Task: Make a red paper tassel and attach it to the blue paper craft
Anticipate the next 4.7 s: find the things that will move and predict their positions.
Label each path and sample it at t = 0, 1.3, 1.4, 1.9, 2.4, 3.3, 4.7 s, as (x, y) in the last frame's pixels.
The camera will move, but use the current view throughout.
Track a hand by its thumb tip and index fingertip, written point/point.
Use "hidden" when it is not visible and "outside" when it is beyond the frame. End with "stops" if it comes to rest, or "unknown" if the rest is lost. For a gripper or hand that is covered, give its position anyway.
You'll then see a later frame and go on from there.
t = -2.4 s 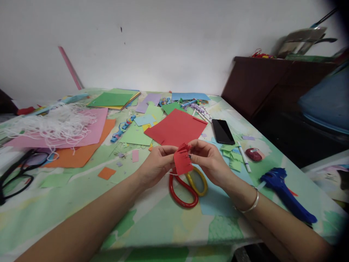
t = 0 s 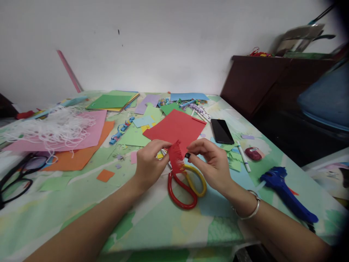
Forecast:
red fringed paper strip: (176, 156) (163, 140) (165, 141) (168, 144) (169, 146) (174, 148) (171, 148)
short white string: (168, 163) (172, 160) (174, 161) (178, 164) (178, 165) (176, 171) (178, 171)
left hand: (171, 148)/(173, 147) (177, 149)/(176, 150) (179, 150)/(179, 151) (182, 154)/(183, 152) (182, 155)/(184, 150) (183, 159)/(185, 155) (185, 159)/(185, 154)
right hand: (190, 156)/(189, 151) (192, 148)/(190, 144) (186, 152)/(185, 150) (183, 154)/(184, 154) (183, 155)/(183, 153) (182, 159)/(184, 155) (183, 155)/(184, 151)

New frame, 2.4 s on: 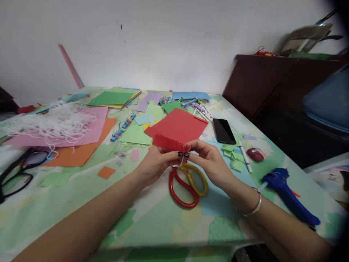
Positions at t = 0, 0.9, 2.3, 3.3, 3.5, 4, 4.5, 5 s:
short white string: (181, 164) (178, 170) (180, 170) (180, 173) (180, 173) (181, 175) (181, 171) (180, 170)
left hand: (184, 154)/(186, 148) (185, 157)/(187, 154) (187, 158)/(187, 153) (188, 161)/(188, 152) (188, 161)/(187, 151) (188, 162)/(187, 154) (188, 159)/(187, 152) (186, 158)/(187, 153)
right hand: (186, 154)/(185, 152) (185, 157)/(187, 154) (186, 154)/(187, 150) (185, 159)/(188, 155) (185, 160)/(188, 156) (183, 162)/(189, 158) (186, 159)/(190, 153) (186, 158)/(187, 153)

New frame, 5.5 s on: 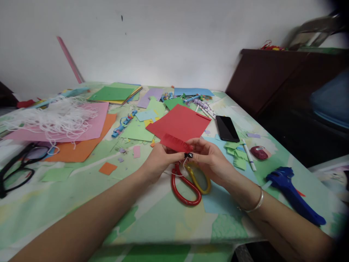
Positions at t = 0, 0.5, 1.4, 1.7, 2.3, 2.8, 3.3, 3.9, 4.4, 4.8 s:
red fringed paper strip: (177, 143) (178, 144) (179, 149) (179, 146) (180, 144) (183, 144) (183, 142) (187, 144) (192, 145) (192, 145)
short white string: (183, 167) (183, 169) (185, 173) (185, 170) (185, 168) (184, 167) (181, 168) (178, 159) (180, 156) (181, 156)
left hand: (189, 156)/(189, 150) (189, 156)/(189, 151) (190, 163)/(191, 156) (192, 163)/(192, 155) (193, 159)/(193, 153) (192, 156)/(191, 149) (192, 157)/(186, 151) (184, 158)/(183, 143) (183, 157)/(186, 144) (185, 156)/(187, 148)
right hand: (188, 156)/(190, 145) (188, 159)/(188, 143) (190, 167)/(193, 159) (191, 163)/(194, 157) (189, 158)/(192, 148) (189, 156)/(192, 143) (189, 155)/(191, 140) (186, 157)/(186, 154) (189, 154)/(189, 150) (189, 154)/(188, 150)

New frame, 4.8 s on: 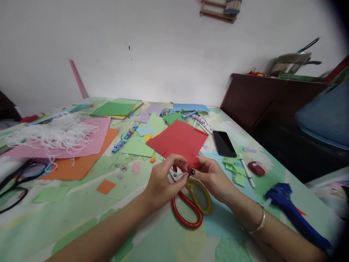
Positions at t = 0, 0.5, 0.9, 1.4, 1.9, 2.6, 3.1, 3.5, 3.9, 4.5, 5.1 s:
left hand: (185, 173)/(186, 166) (187, 175)/(187, 166) (188, 173)/(185, 176) (186, 170)/(189, 172) (186, 171)/(190, 175) (188, 171)/(185, 176) (186, 171)/(185, 175) (186, 172)/(187, 174) (189, 175)/(189, 177) stops
right hand: (189, 172)/(188, 168) (188, 171)/(186, 167) (190, 169)/(189, 166) (191, 170)/(187, 163) (190, 169)/(187, 166) (188, 169)/(190, 168) (190, 171)/(188, 168) (190, 171)/(187, 165) (191, 175)/(191, 166) (193, 175)/(188, 158) (194, 176)/(190, 155)

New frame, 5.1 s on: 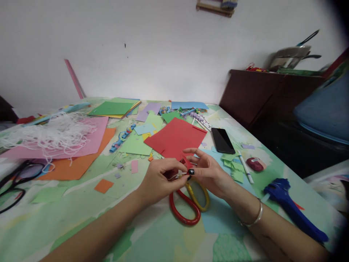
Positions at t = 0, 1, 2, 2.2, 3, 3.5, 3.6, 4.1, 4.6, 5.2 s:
left hand: (187, 174)/(188, 176) (185, 172)/(185, 173) (181, 174)/(187, 177) (181, 173)/(187, 178) (184, 171)/(186, 173) (181, 168)/(185, 173) (182, 170)/(184, 171) stops
right hand: (191, 173)/(187, 152) (187, 173)/(187, 155) (188, 179)/(184, 165) (188, 180)/(183, 166) (186, 174)/(187, 163) stops

